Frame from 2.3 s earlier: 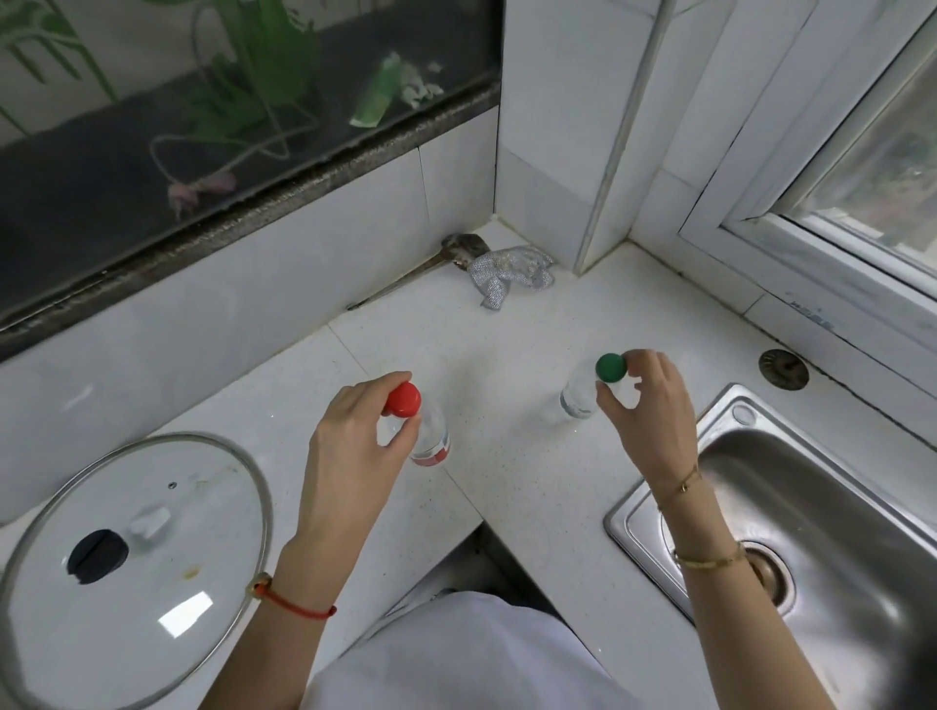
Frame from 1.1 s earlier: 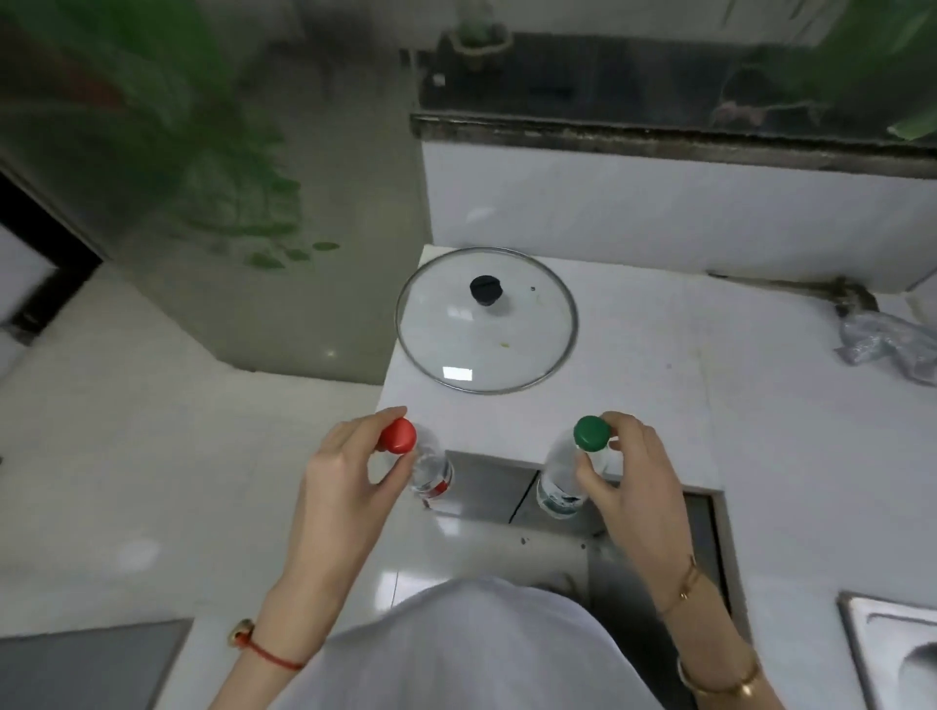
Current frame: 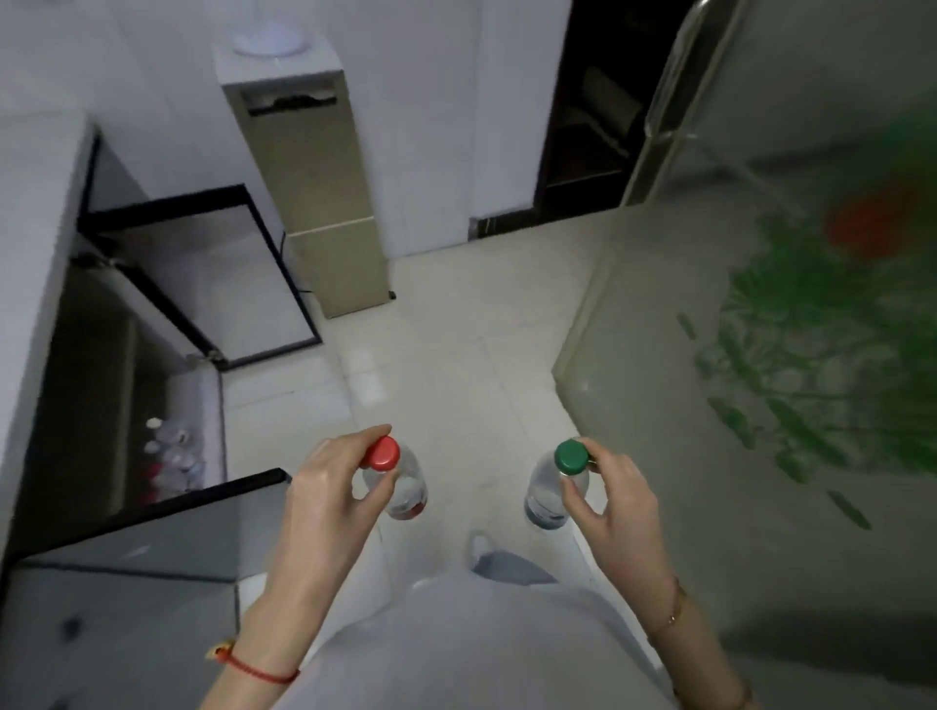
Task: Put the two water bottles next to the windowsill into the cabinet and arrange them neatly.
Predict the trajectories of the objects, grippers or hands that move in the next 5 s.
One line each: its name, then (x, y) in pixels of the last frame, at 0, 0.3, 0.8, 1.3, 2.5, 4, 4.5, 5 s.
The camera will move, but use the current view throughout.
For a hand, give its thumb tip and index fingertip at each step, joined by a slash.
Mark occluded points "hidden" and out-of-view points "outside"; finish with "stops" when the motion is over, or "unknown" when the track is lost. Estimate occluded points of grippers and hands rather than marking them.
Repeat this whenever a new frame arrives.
red-capped bottle with red and white label: (400, 480) (358, 369) (244, 305) (140, 281) (171, 410) stops
green-capped water bottle: (553, 487) (489, 345) (319, 261) (168, 236) (168, 392) stops
left hand: (392, 482)/(390, 434) (349, 355)/(332, 321) (222, 268)/(196, 247) (116, 244)/(85, 234) (157, 397)/(142, 396) (207, 537)/(195, 553) (192, 543)/(178, 569) (185, 546)/(178, 567)
right hand: (567, 481)/(567, 451) (494, 328)/(486, 304) (306, 234)/(299, 216) (152, 206)/(136, 195) (159, 382)/(146, 377) (206, 505)/(179, 510) (195, 520)/(165, 522) (185, 529)/(161, 527)

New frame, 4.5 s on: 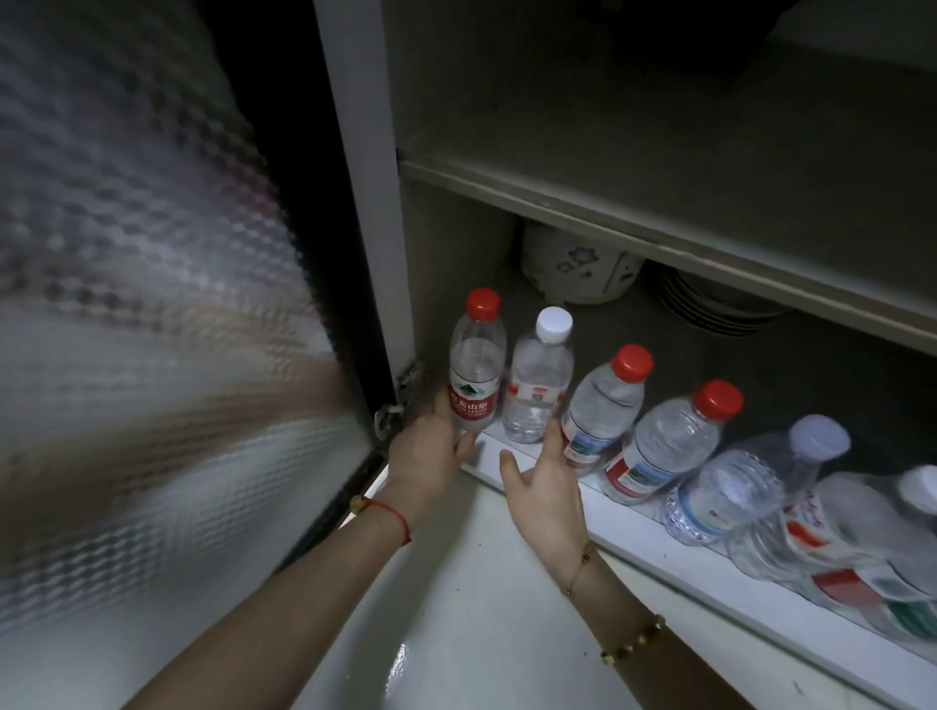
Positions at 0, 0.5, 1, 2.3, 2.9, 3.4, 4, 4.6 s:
red-capped bottle with red and white label: (476, 362) (476, 357) (460, 346) (450, 359) stops
white-capped water bottle: (537, 376) (531, 373) (510, 368) (506, 375) stops
red-capped bottle with blue label: (602, 410) (602, 410) (602, 410) (599, 407) (568, 398) (566, 406) stops
red-capped bottle with blue label: (666, 444) (666, 444) (666, 444) (661, 437) (629, 420) (629, 430) stops
lavender-capped water bottle: (747, 483) (747, 483) (747, 483) (747, 483) (747, 483) (747, 483) (741, 482) (695, 457)
white-capped water bottle: (827, 527) (827, 527) (827, 527) (827, 527) (827, 527) (827, 527) (821, 521) (769, 489)
left hand: (472, 427)/(445, 384) (480, 414)/(452, 388) (457, 401)/(440, 392) (590, 459)/(573, 411) (564, 453)/(537, 426) (639, 523)/(628, 492) (713, 537)/(691, 485) (675, 512)/(654, 475)
right hand: (505, 451)/(550, 408) (508, 429)/(545, 397) (498, 417)/(527, 405) (624, 482)/(647, 478) (596, 466)/(619, 464) (744, 581)/(760, 572) (779, 577)/(817, 569) (725, 539)/(758, 526)

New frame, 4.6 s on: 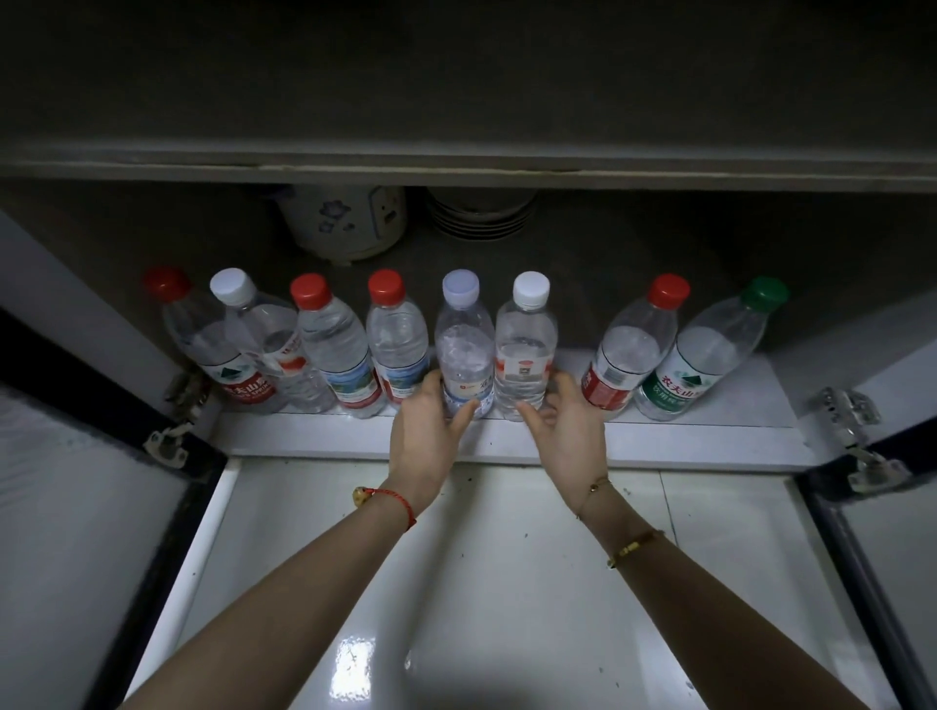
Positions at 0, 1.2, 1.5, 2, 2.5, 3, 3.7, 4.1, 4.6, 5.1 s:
red-capped bottle with red and white label: (630, 351) (630, 351) (631, 351) (615, 349) (605, 342) (598, 349) (595, 357) (594, 356) (605, 360) (605, 360)
green-capped water bottle: (704, 353) (704, 353) (704, 355) (677, 352) (669, 353) (662, 358) (657, 360) (657, 363) (665, 359) (665, 359)
left hand: (475, 399)/(452, 377) (587, 429)/(569, 382) (610, 408)/(586, 359) (594, 395)/(568, 391) (607, 403)/(571, 368) (603, 403)/(574, 381) (588, 407)/(551, 402) (578, 407)/(546, 401) (489, 451)/(482, 415) (379, 447)/(374, 398)
right hand: (518, 402)/(540, 379) (669, 435)/(690, 416) (676, 415)/(699, 397) (650, 413)/(678, 391) (636, 402)/(666, 369) (628, 406)/(653, 374) (627, 410)/(651, 387) (624, 422)/(653, 409) (595, 464)/(609, 426) (549, 435)/(557, 389)

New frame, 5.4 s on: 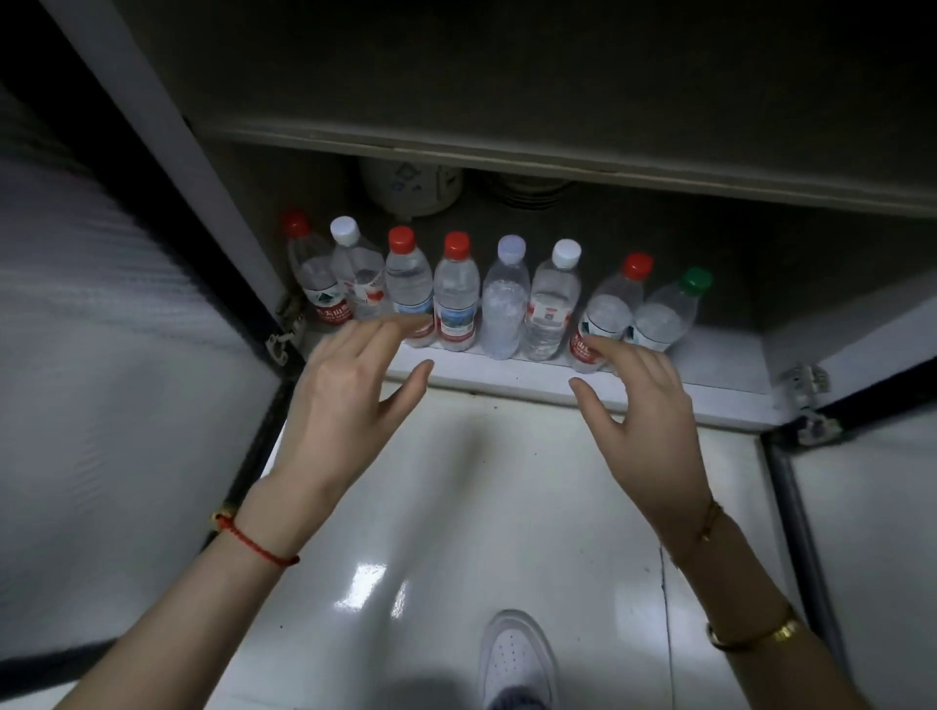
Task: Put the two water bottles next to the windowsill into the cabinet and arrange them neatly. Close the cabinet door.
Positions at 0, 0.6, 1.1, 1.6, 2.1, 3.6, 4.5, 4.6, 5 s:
gray cabinet door with black frame: (117, 395) (117, 395) (117, 395) (117, 395) (21, 311) (343, 146) (339, 123) (333, 130) (333, 130)
right hand: (578, 382)/(589, 344) (452, 693)/(503, 461) unknown

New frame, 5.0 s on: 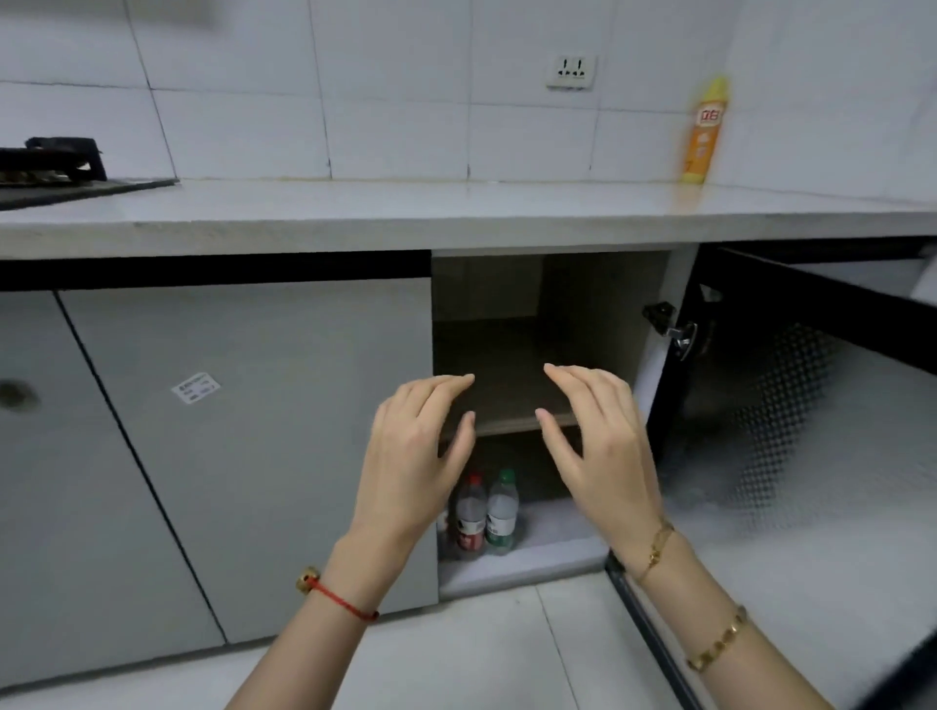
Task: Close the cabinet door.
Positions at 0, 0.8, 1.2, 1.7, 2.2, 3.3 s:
gray cabinet door with black frame: (798, 468) (798, 468) (842, 556) (713, 548) (584, 438) (564, 418)
left hand: (467, 416)/(467, 376) outside outside (806, 443)/(770, 341) (486, 379)/(465, 318) (422, 400)/(408, 357)
right hand: (544, 412)/(553, 369) outside outside (737, 517)/(785, 450) (492, 419)/(512, 350) (468, 368)/(479, 318)

